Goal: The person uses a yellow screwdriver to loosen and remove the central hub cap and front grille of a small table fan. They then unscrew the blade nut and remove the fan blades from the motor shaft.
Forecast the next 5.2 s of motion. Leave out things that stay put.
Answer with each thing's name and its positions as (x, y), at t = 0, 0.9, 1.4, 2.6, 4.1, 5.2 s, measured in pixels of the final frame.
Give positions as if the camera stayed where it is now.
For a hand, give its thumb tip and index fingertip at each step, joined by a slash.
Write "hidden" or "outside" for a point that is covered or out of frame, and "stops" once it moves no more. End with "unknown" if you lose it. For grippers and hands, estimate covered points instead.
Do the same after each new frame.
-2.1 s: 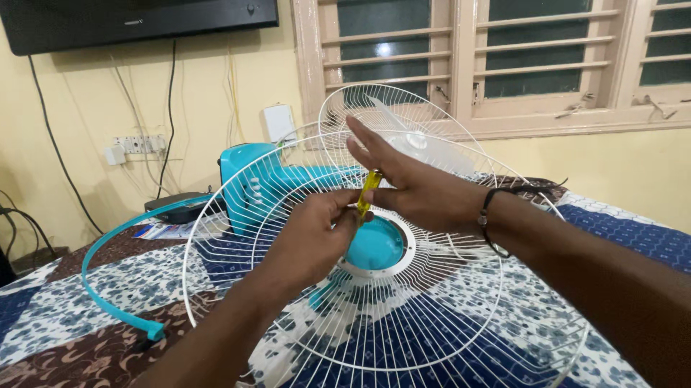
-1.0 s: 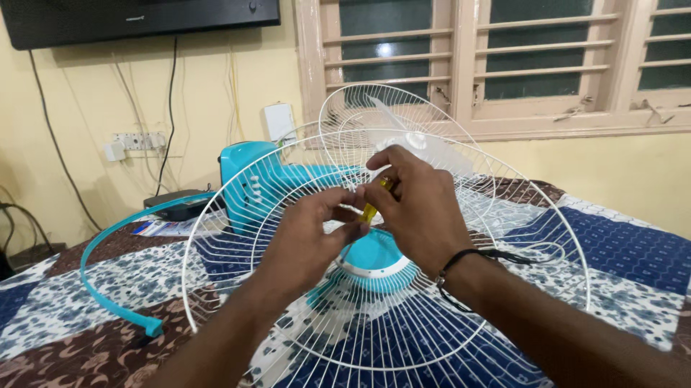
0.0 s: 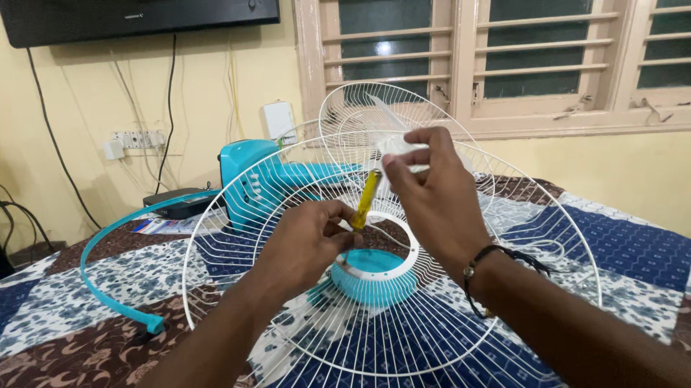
yellow screwdriver: (365, 205) (362, 219) (357, 215) (430, 208) (516, 164) (560, 271)
white wire front grille: (377, 248) (382, 257) (381, 256) (377, 245) (378, 225) (373, 226)
left hand: (357, 239)/(356, 229) (349, 277)/(353, 238) (357, 244)/(355, 252) (351, 288)/(350, 267) (397, 272)/(398, 197) (411, 264)/(382, 218)
right hand: (385, 162)/(406, 143) (365, 198)/(344, 159) (362, 203)/(347, 143) (446, 178)/(445, 194) (543, 177)/(550, 182) (561, 290)/(587, 305)

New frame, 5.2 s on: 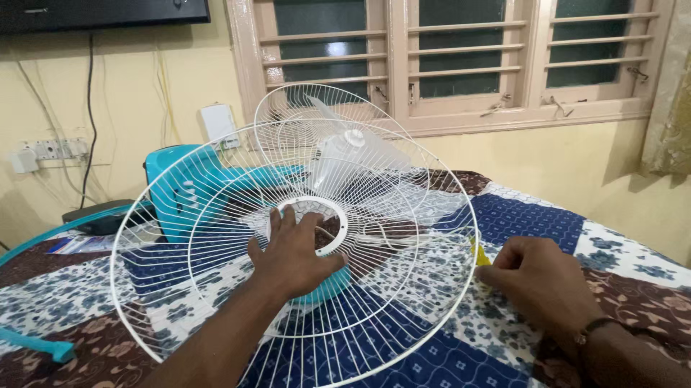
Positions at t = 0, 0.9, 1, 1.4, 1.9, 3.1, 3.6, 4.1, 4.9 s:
yellow screwdriver: (479, 257) (465, 265) stops
left hand: (346, 262)/(318, 218) (344, 261)/(312, 211) (343, 261)/(311, 209) (346, 262)/(308, 209) (347, 259)/(290, 195) (255, 242)/(245, 216) (253, 238)/(248, 219) (261, 250)/(253, 223) (302, 249)/(279, 210)
right hand: (481, 275)/(502, 285) (488, 239)/(494, 242) (495, 217)/(497, 219) (400, 191)/(396, 187) (341, 213)/(336, 208) (269, 257)/(288, 256) (280, 264)/(292, 264) (283, 252)/(286, 260) (354, 251)/(362, 255)

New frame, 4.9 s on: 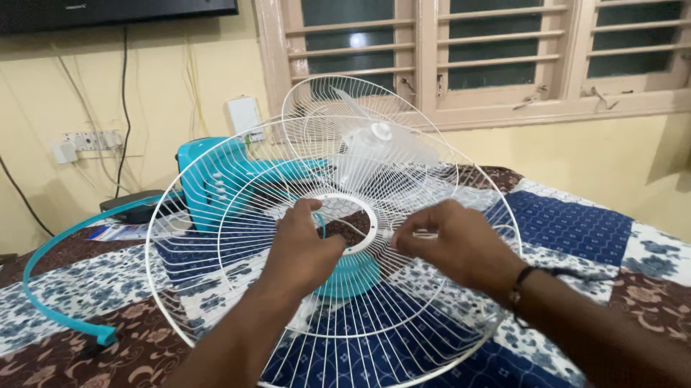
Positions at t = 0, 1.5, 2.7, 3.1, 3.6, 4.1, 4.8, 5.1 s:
white wire front grille: (338, 224) (333, 215) (334, 217) (332, 216) (338, 219) (332, 218) (334, 215) (339, 210)
left hand: (337, 237)/(313, 197) (377, 245)/(361, 241) (379, 245)/(364, 241) (379, 245)/(359, 232) (352, 199)/(341, 181) (268, 194)/(252, 185) (174, 231)/(191, 240) (157, 223)/(190, 233)
right hand: (390, 241)/(397, 245) (498, 268)/(501, 267) (497, 269)/(494, 263) (532, 178)/(530, 170) (374, 308)/(383, 256) (372, 300)/(381, 253) (430, 239)/(443, 207) (483, 225)/(515, 227)

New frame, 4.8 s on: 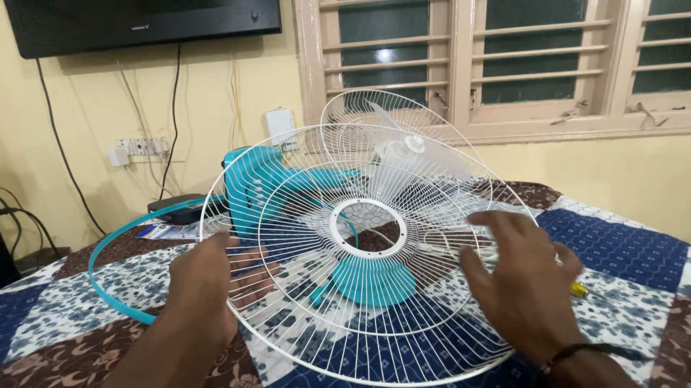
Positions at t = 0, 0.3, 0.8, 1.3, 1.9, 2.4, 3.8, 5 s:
white wire front grille: (368, 227) (375, 223) (394, 212) (404, 212) (404, 219) (399, 227) (296, 262) (267, 290)
round teal hub cap: (374, 280) (374, 280) (374, 280) (376, 273) (188, 197) (343, 191) (277, 227) (282, 265)
left hand: (225, 237)/(238, 245) (212, 229)/(238, 239) (273, 248)/(287, 246) (393, 301)/(370, 260) (221, 192)/(172, 209) (370, 221)/(322, 171) (301, 259)/(282, 243) (311, 286)/(296, 264)
right hand: (462, 254)/(476, 223) (517, 243)/(550, 246) (567, 252)/(546, 256) (577, 249)/(552, 252) (576, 257)/(558, 258) (571, 258)/(556, 263) (459, 249)/(445, 255) (430, 264)/(430, 274)

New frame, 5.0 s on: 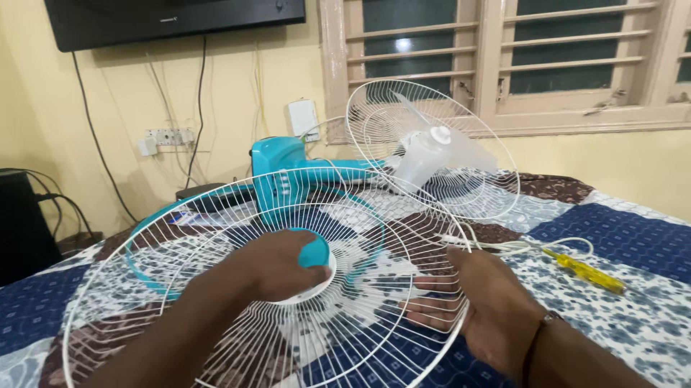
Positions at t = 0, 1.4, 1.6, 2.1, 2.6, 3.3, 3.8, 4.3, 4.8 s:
white wire front grille: (289, 275) (298, 278) (308, 281) (296, 286) (296, 286) (300, 264) (294, 241) (277, 242) (262, 236)
round teal hub cap: (304, 250) (296, 276) (306, 285) (301, 274) stops
left hand: (332, 272)/(317, 251) (322, 276)/(327, 237) (328, 283)/(333, 251) (346, 274)/(350, 240) (494, 241)/(468, 199) (456, 274)/(443, 277) (426, 274)/(436, 249) (402, 278)/(398, 266) (364, 279)/(371, 248)
right hand: (456, 252)/(454, 263) (459, 250)/(458, 253) (463, 260)/(464, 257) (497, 217)/(491, 236) (523, 234)/(538, 219) (471, 235)/(477, 208) (445, 232)/(454, 181) (447, 242)/(444, 219) (419, 246)/(424, 228)

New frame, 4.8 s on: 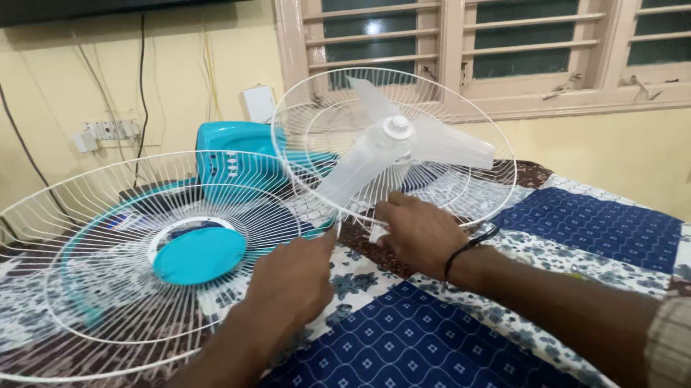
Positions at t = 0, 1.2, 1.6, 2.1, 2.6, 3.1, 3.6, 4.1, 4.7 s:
white wire front grille: (197, 242) (180, 198) (182, 210) (197, 241) (198, 232) stops
teal table fan with white blades: (376, 149) (401, 140) (402, 141) (402, 142) (406, 149) (406, 144) (400, 140) (390, 157) (392, 154)
left hand: (318, 283)/(327, 247) (230, 286)/(249, 251) (186, 296)/(209, 275) (149, 302)/(188, 273) (192, 251)/(195, 191) (321, 194)/(277, 138) (295, 198)/(262, 153) (265, 211)/(248, 156) (381, 147)/(347, 112)
right hand: (379, 242)/(384, 222) (391, 191)/(398, 182) (384, 182)/(395, 176) (387, 188)/(394, 176) (368, 263)/(364, 206) (456, 231)/(457, 211) (456, 257)/(483, 273) (445, 230)/(453, 246) (433, 203)/(450, 133)

